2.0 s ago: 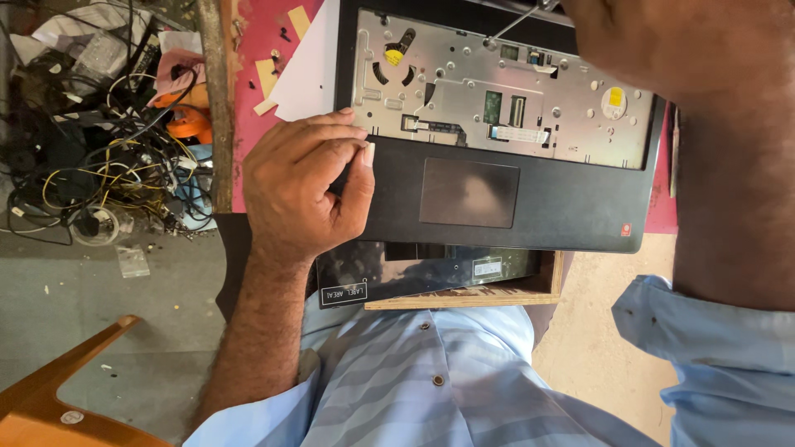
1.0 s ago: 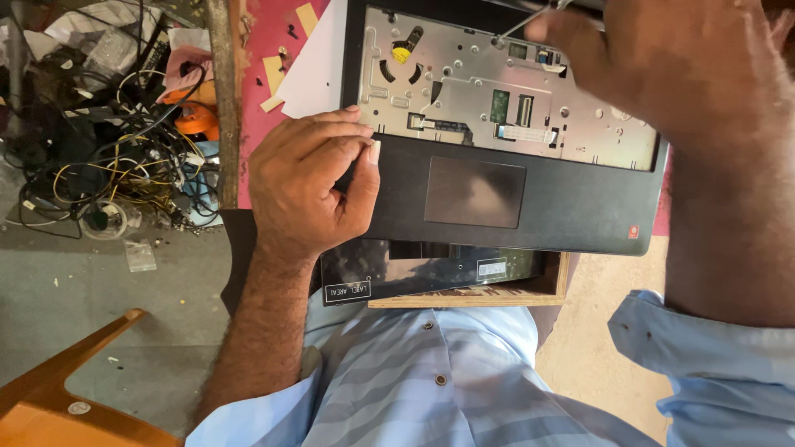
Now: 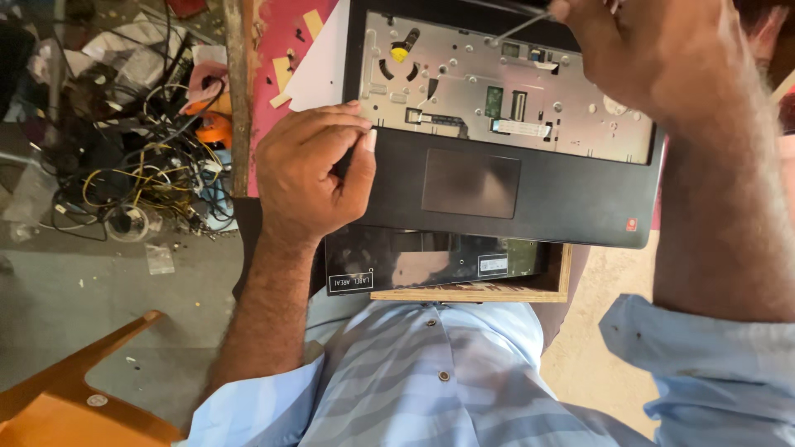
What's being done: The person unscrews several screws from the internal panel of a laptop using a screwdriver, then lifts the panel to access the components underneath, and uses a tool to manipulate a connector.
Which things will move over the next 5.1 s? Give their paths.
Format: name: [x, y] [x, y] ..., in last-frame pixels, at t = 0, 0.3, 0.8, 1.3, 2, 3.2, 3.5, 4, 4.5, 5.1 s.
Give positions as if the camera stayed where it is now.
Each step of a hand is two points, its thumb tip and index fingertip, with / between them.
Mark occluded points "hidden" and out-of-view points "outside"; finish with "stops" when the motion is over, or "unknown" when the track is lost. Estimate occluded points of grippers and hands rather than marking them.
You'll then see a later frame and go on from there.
screwdriver with black and clear handle: [553, 12] [723, 122] [687, 206] [679, 206] [678, 208] [674, 212] stops
left hand: [365, 134]/[363, 136] [374, 126]/[372, 129] [507, 34]/[506, 33] [497, 31]/[492, 30] [499, 37]/[491, 41] [499, 41]/[501, 32] [501, 42]/[497, 32] [501, 9]/[510, 4] [510, 46]/[517, 47] [501, 43]/[507, 36]
right hand: [610, 17]/[606, 15] [752, 134]/[772, 124] [718, 214]/[726, 215] [708, 213]/[724, 214] [708, 215]/[721, 215] [696, 216]/[708, 218] [697, 216]/[706, 218] stops

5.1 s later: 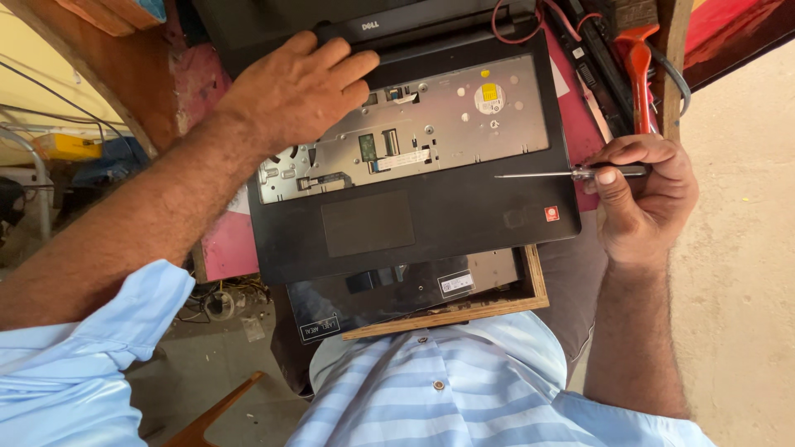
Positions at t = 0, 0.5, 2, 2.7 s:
screwdriver with black and clear handle: [578, 174] [577, 174] [610, 137] [242, 114]
left hand: [336, 99]/[345, 90] [340, 96]/[347, 86] [238, 235]/[222, 225] [268, 223]/[259, 213]
right hand: [602, 167]/[620, 166] [600, 168]/[617, 166] [627, 139]/[648, 141] [248, 100]/[238, 87]

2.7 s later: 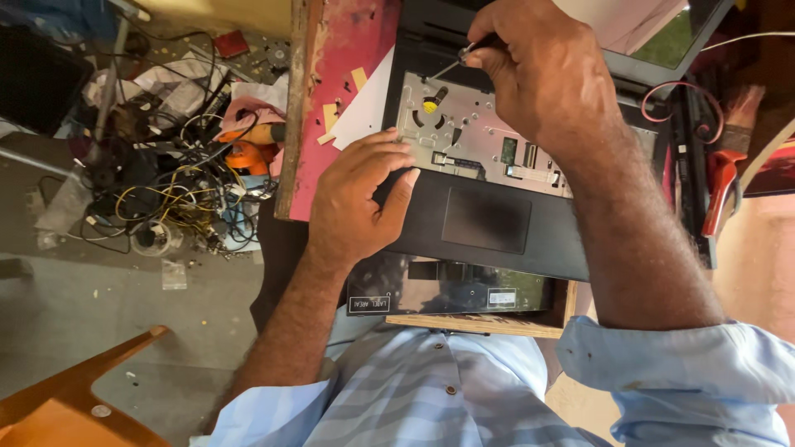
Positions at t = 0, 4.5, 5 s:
screwdriver with black and clear handle: [462, 58] [443, 52] [518, 74]
right hand: [479, 50]/[486, 35] [441, 60]/[453, 27] unknown

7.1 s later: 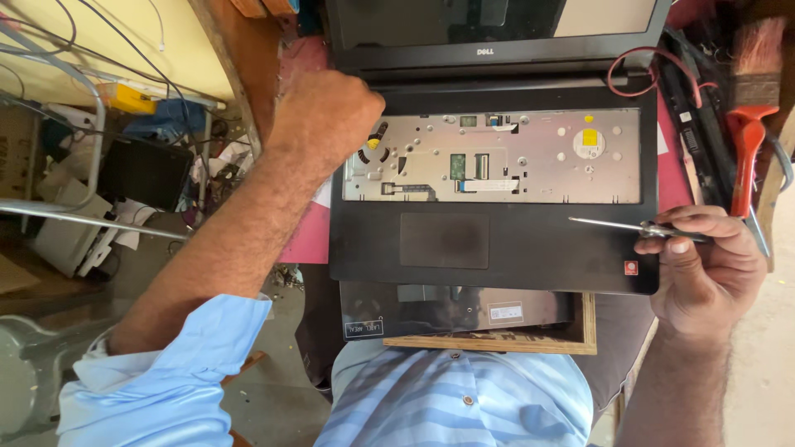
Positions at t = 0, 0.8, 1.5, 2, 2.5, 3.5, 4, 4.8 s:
screwdriver with black and clear handle: [646, 228] [644, 234] [644, 236] [644, 236] [645, 234] [665, 225] [530, 264] [294, 228]
left hand: [349, 116]/[350, 117] [359, 126]/[354, 124] [358, 132]/[364, 126] [352, 127]/[364, 125] [341, 151]/[312, 124] [339, 218]/[326, 198] [338, 232]/[318, 206] [297, 241]/[297, 230]
right hand: [676, 235]/[682, 241] [672, 240]/[676, 238] [676, 243]/[679, 242] [679, 244]/[681, 245] [679, 241]/[681, 246] [693, 233]/[693, 233] [565, 288]/[561, 266] [722, 228]/[725, 218]

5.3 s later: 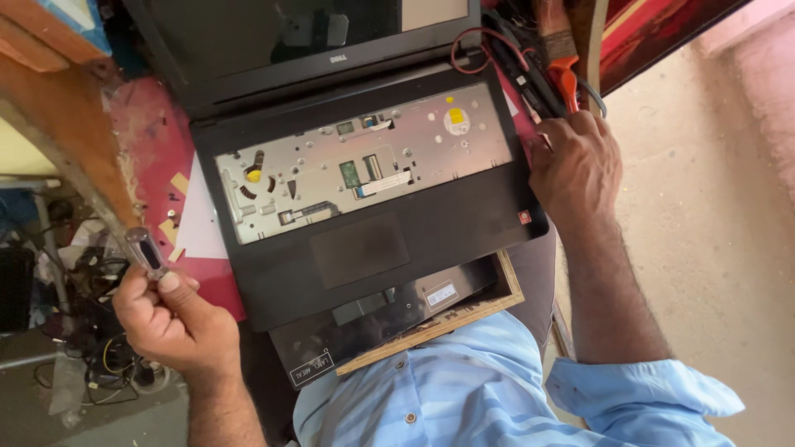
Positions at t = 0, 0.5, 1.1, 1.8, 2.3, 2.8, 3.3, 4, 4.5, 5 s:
screwdriver with black and clear handle: [155, 267] [154, 271] [145, 271] [150, 281] [144, 283] [156, 276] [179, 272] [167, 279] [158, 281] [160, 277]
metal tweezers: [535, 120] [535, 120] [535, 120] [535, 120] [535, 120] [535, 120] [535, 120] [536, 143] [536, 161] [548, 173]
left hand: [163, 272]/[159, 268] [161, 275]/[158, 273] [157, 284]/[151, 274] [163, 279]/[157, 277] [154, 283]/[149, 278] [165, 274]/[162, 278] [183, 274]/[172, 265] [174, 278]/[169, 271] [167, 285]/[164, 280] [169, 285]/[166, 277]
right hand: [540, 144]/[541, 130] [555, 162]/[557, 155] [611, 171]/[603, 160] [552, 283]/[536, 293] [565, 157]/[569, 145] [545, 144]/[546, 143] [547, 139]/[549, 136] [560, 151]/[557, 146] [555, 188]/[560, 170] [566, 202]/[560, 178]

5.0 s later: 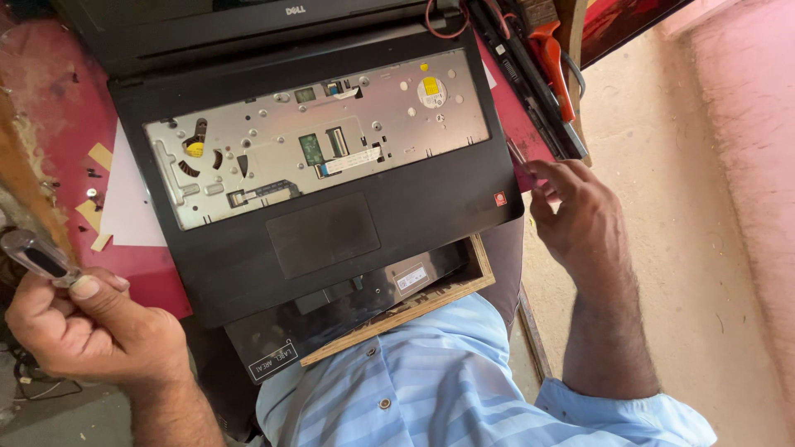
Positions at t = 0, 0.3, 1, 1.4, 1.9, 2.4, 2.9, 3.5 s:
screwdriver with black and clear handle: [65, 276] [70, 275] [83, 292] [89, 289] stops
metal tweezers: [522, 161] [518, 144] [295, 125] [152, 137] stops
left hand: [78, 284]/[73, 275] [81, 280]/[76, 276] [84, 293]/[60, 276] [92, 293]/[62, 283] stops
right hand: [534, 190]/[530, 166] [533, 170]/[532, 151] [348, 112]/[342, 104] [202, 119]/[187, 107] [200, 114]/[193, 109] [197, 104]/[191, 101] [208, 108]/[193, 101] [206, 109]/[192, 104]

